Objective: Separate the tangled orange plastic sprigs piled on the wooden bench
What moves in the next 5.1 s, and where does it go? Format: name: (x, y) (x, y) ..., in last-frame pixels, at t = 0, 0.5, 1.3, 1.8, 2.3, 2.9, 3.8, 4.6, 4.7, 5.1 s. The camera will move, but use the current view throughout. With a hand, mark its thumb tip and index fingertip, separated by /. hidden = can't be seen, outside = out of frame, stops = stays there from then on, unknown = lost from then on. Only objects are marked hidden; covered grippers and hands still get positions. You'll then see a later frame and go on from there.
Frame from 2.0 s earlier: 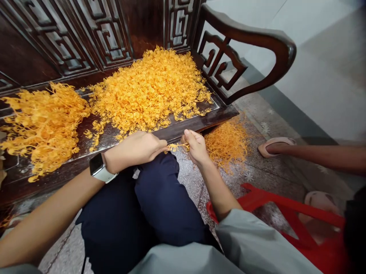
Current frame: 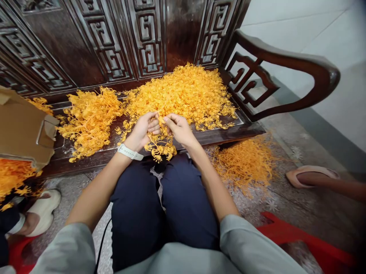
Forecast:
orange plastic branching sprig: (161, 142) (162, 139) (165, 132) (163, 126) (149, 126) (165, 119) (167, 116) (150, 112) (152, 113) (141, 120)
left hand: (156, 113)/(154, 118) (157, 109)/(159, 112) (170, 108)/(166, 114) (162, 111)/(162, 113) (146, 105)/(141, 107) (172, 89)/(163, 88) (171, 95)/(160, 113) (152, 116)/(142, 125) (152, 117)/(142, 126) (142, 120)/(136, 127)
right hand: (161, 115)/(165, 125) (193, 109)/(187, 119) (171, 118)/(175, 125) (166, 129)/(168, 135) (192, 125)/(188, 132) (159, 125)/(167, 118) (173, 86)/(176, 103) (154, 94)/(164, 112) (157, 90)/(167, 110) (194, 67)/(208, 87)

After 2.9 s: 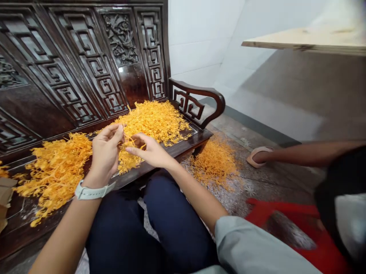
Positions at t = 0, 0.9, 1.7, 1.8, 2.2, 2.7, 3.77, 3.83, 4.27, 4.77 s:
orange plastic branching sprig: (128, 148) (130, 146) (119, 146) (120, 147) (113, 155) (108, 157) (115, 153) (119, 150) (127, 150) (121, 144)
left hand: (126, 129)/(121, 129) (128, 132)/(125, 145) (121, 148)/(114, 158) (121, 150)/(114, 159) (114, 154)/(108, 161) (112, 145)/(105, 154) (113, 136)/(110, 143) (116, 136)/(114, 143) (128, 139)/(126, 147) unknown
right hand: (123, 154)/(131, 147) (127, 127)/(135, 135) (118, 133)/(130, 144) (120, 130)/(132, 141) (144, 110)/(157, 119) (140, 116)/(142, 121) (142, 124)/(144, 128) (140, 130)/(142, 132) (132, 138)/(139, 144) (126, 184)/(147, 186)

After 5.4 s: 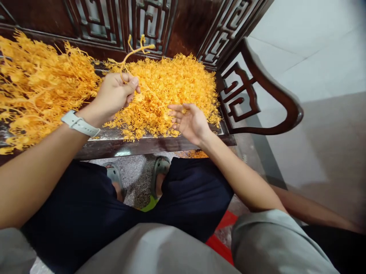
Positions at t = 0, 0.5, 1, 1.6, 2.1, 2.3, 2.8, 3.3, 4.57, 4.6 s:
orange plastic branching sprig: (140, 88) (141, 91) (136, 95) (106, 75) (142, 98) (142, 99) (145, 101) (138, 96) (108, 69) (109, 70)
left hand: (144, 76)/(136, 92) (144, 81)/(137, 94) (142, 83)/(131, 93) (116, 59)/(111, 75) (156, 98)/(152, 98) (153, 102)/(152, 100) (154, 99)/(149, 101) (144, 90)/(134, 91) (118, 75)/(111, 71) (119, 76)/(111, 71)
right hand: (182, 102)/(172, 106) (163, 109)/(169, 116) (156, 129)/(165, 135) (171, 111)/(173, 114) (154, 106)/(154, 110) (166, 93)/(155, 107) (153, 122)/(161, 125) (157, 167)/(163, 158) (148, 127)/(154, 129) (147, 132)/(153, 133)

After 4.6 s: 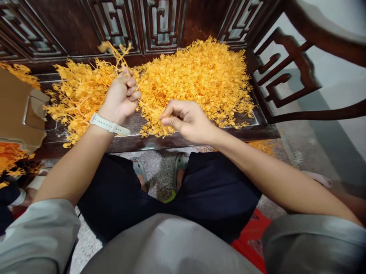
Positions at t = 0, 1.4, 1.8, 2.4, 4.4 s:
orange plastic branching sprig: (126, 72) (142, 91) (168, 109) (165, 101) (162, 112)
left hand: (134, 76)/(127, 73) (141, 57)/(137, 70) (170, 111)/(158, 103) (169, 93)/(163, 88) (161, 115)/(144, 101)
right hand: (157, 122)/(165, 124) (154, 124)/(155, 119) unknown

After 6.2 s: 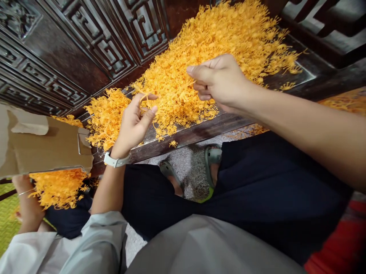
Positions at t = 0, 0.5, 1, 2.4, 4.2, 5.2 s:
orange plastic branching sprig: (166, 103) (128, 101) (154, 99) (161, 94) (175, 107) (143, 104)
left hand: (161, 108)/(157, 101) (130, 100)/(128, 101) (155, 101)/(155, 93) (164, 98)/(155, 93) (185, 100)/(174, 98) (151, 101)/(141, 104)
right hand: (182, 71)/(210, 81) (250, 21)/(275, 25) unknown

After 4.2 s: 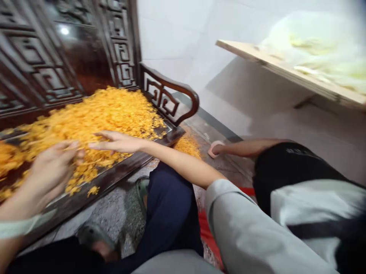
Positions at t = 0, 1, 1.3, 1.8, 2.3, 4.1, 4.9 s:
orange plastic branching sprig: (83, 156) (37, 157) (85, 163) (68, 168) (71, 163) (51, 198) (38, 193)
left hand: (94, 150)/(82, 148) (52, 154)/(33, 158) (71, 164)/(57, 169) (59, 163)/(49, 172) (69, 165)/(73, 160) (59, 184)/(70, 175) (42, 179)/(47, 176)
right hand: (90, 146)/(94, 143) (78, 135)/(99, 139) (91, 129)/(109, 134) (117, 115)/(120, 116) (67, 172)/(85, 159) unknown

